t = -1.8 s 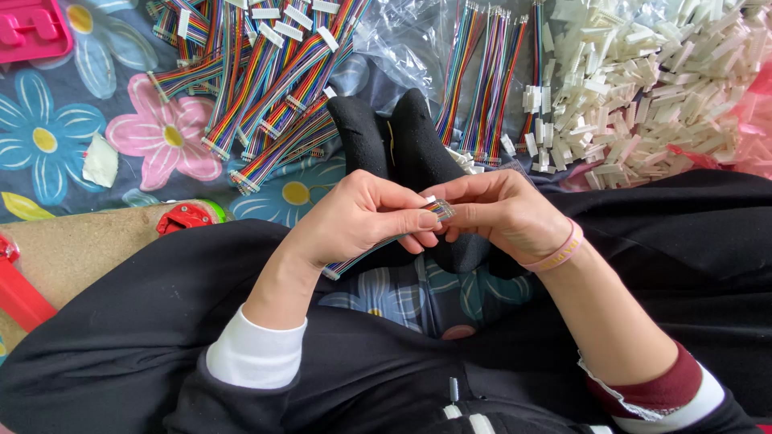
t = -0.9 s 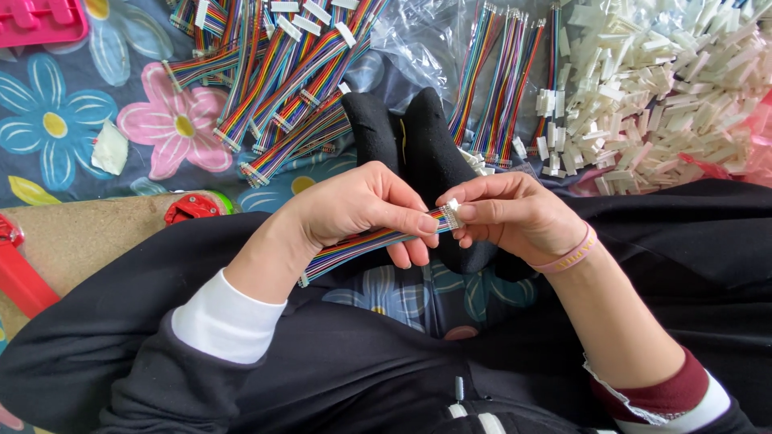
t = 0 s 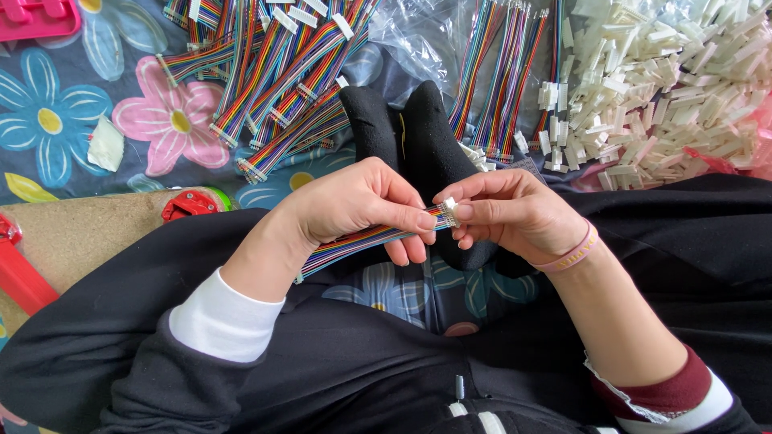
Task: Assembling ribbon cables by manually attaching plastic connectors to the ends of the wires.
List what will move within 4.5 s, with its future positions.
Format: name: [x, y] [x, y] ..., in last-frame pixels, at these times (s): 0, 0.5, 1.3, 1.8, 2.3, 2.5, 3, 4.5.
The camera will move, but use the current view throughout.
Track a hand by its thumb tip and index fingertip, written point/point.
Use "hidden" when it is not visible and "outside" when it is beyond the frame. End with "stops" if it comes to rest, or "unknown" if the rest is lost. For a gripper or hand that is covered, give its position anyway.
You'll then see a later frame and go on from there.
rainbow ribbon cable: [367, 240] [365, 241] [367, 238] [372, 227] [368, 225] [383, 203] [374, 188] [373, 201]
white plastic connector: [450, 209] [447, 210] [438, 206] [437, 205] [434, 203] [445, 190] [456, 179] [451, 180]
left hand: [434, 229]/[435, 238] [432, 234]/[433, 238] [425, 222]/[430, 231] [418, 218]/[425, 236] [419, 214]/[424, 233] [423, 203]/[428, 190] [430, 186]/[428, 182] [447, 200]/[436, 193]
right hand: [457, 214]/[442, 202] [455, 211]/[439, 203] [439, 213]/[436, 200] [435, 212]/[435, 201] [432, 205]/[431, 199] [444, 191]/[444, 186] [461, 182]/[456, 178] [457, 182]/[450, 177]

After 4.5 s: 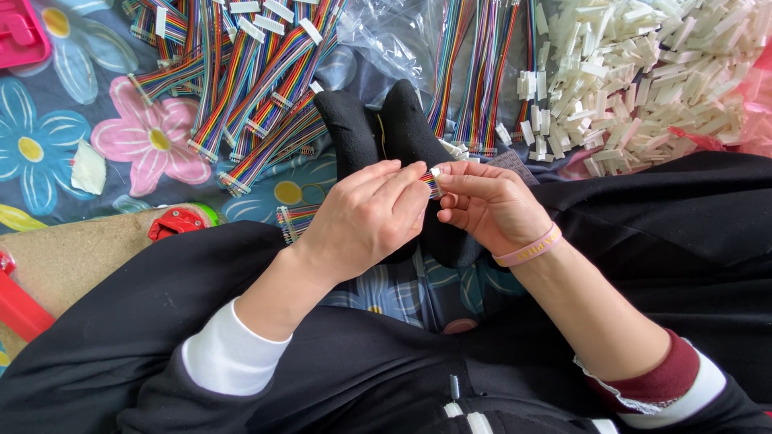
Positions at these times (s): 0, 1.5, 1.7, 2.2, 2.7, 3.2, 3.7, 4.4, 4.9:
rainbow ribbon cable: [357, 205] [366, 214] [361, 215] [339, 163] [284, 129] stops
white plastic connector: [435, 177] [428, 186] [430, 185] [403, 134] [334, 67] stops
rainbow ribbon cable: hidden hidden hidden hidden hidden hidden [446, 70] [457, 116] [441, 150]
handful of white plastic connectors: hidden hidden hidden hidden [628, 65] [653, 58] [742, 74] [558, 129] [625, 103]
left hand: [428, 199]/[417, 192] [412, 200]/[409, 214] [414, 196]/[406, 212] [385, 146]/[388, 148] [337, 105]/[320, 62] [365, 127]/[358, 93] [460, 131]/[438, 113] [467, 148]/[442, 166] [444, 193]/[441, 181]
right hand: [440, 178]/[433, 174] [432, 189]/[429, 182] [432, 189]/[429, 181] [440, 163]/[434, 150] [564, 71]/[614, 39] [657, 42]/[651, 22] outside [556, 86]/[529, 66] [656, 16]/[623, 29]

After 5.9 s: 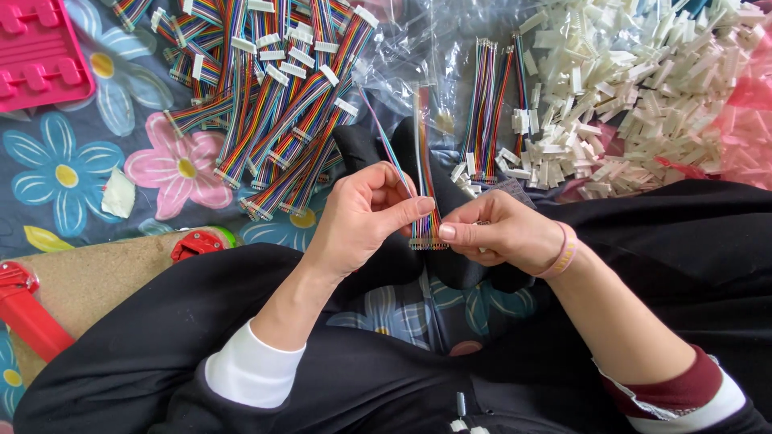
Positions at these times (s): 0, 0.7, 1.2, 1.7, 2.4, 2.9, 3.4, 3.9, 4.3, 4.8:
rainbow ribbon cable: [421, 175] [413, 157] [423, 145] [393, 169] [375, 184] [409, 260] stops
handful of white plastic connectors: [485, 241] [478, 235] [473, 238] [467, 244] [462, 256] [481, 218] [485, 206] stops
left hand: [433, 204]/[418, 200] [433, 197]/[431, 207] [439, 201]/[456, 203] [416, 175]/[430, 169] [357, 138]/[377, 139] [446, 221]/[447, 218] [441, 218]/[441, 223] [440, 219]/[445, 222] [442, 219]/[444, 225] [443, 218]/[443, 230]
right hand: [439, 232]/[459, 255] [448, 207]/[464, 244] [436, 213]/[442, 231] [425, 223]/[430, 240] [417, 246]/[419, 262] [446, 190]/[435, 199] [444, 197]/[442, 197] [438, 203]/[442, 201] [422, 203]/[424, 200] [434, 201]/[436, 199]

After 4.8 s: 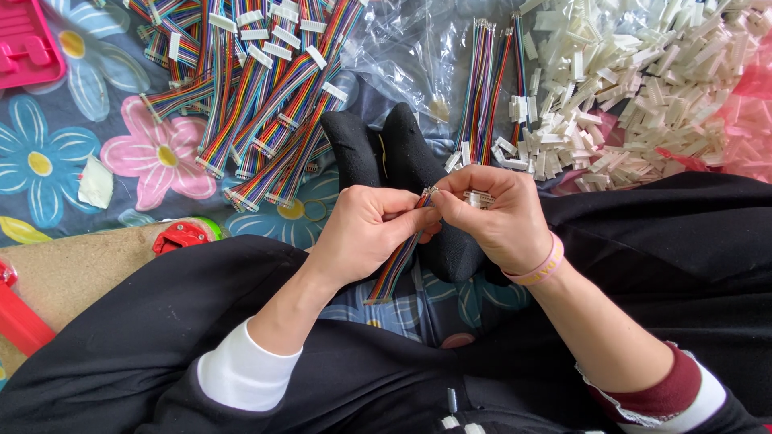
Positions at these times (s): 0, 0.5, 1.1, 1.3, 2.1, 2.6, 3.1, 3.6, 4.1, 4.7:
rainbow ribbon cable: [402, 251] [406, 254] [407, 260] [406, 257] [410, 263] stops
left hand: [440, 212]/[440, 225] [441, 215]/[443, 226] [445, 221]/[447, 224] [442, 217]/[443, 221] [448, 229]/[451, 229] stops
right hand: [431, 195]/[433, 193] [435, 196]/[436, 197] [435, 201]/[428, 197] [437, 195]/[435, 196] [422, 208]/[421, 205] [417, 205]/[421, 206] [415, 209]/[421, 208] [434, 193]/[431, 201] [441, 193]/[436, 200] [415, 203]/[419, 207]

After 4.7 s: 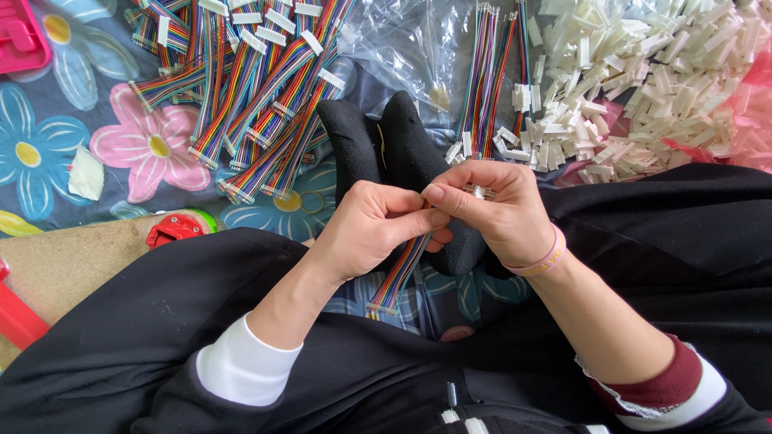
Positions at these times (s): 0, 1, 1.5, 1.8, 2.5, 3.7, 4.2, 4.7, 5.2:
rainbow ribbon cable: [409, 254] [405, 244] [409, 262] [403, 232] [398, 227] [406, 238] [391, 230] [389, 228] [394, 238]
left hand: [450, 217]/[449, 221] [446, 207]/[443, 210] [454, 220]/[454, 216] [447, 201]/[449, 215] [441, 194]/[450, 209] [462, 224]/[474, 215] [442, 209]/[450, 211] [436, 206]/[443, 207] [446, 215]/[453, 217]
right hand: [415, 193]/[418, 197] [450, 170]/[441, 185] [429, 193]/[426, 192] [441, 170]/[438, 174] [444, 171]/[438, 174] [460, 150]/[450, 152] [437, 177]/[436, 179] [444, 190]/[435, 184] [441, 193]/[429, 181]

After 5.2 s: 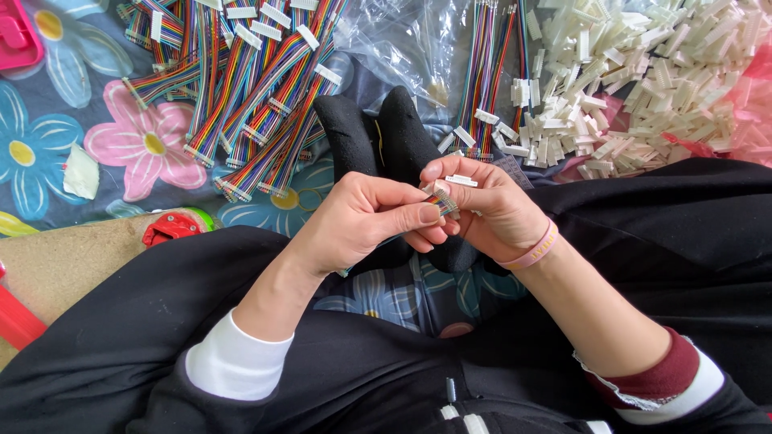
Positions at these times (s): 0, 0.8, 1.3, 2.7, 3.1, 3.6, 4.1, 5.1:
rainbow ribbon cable: [392, 235] [361, 246] stops
white plastic connector: [432, 188] [439, 200] [430, 209] stops
left hand: [444, 212]/[451, 213] [422, 228]/[424, 234] [418, 232]/[420, 240] stops
right hand: [439, 190]/[427, 177] [447, 200]/[435, 192] [438, 213]/[425, 203] stops

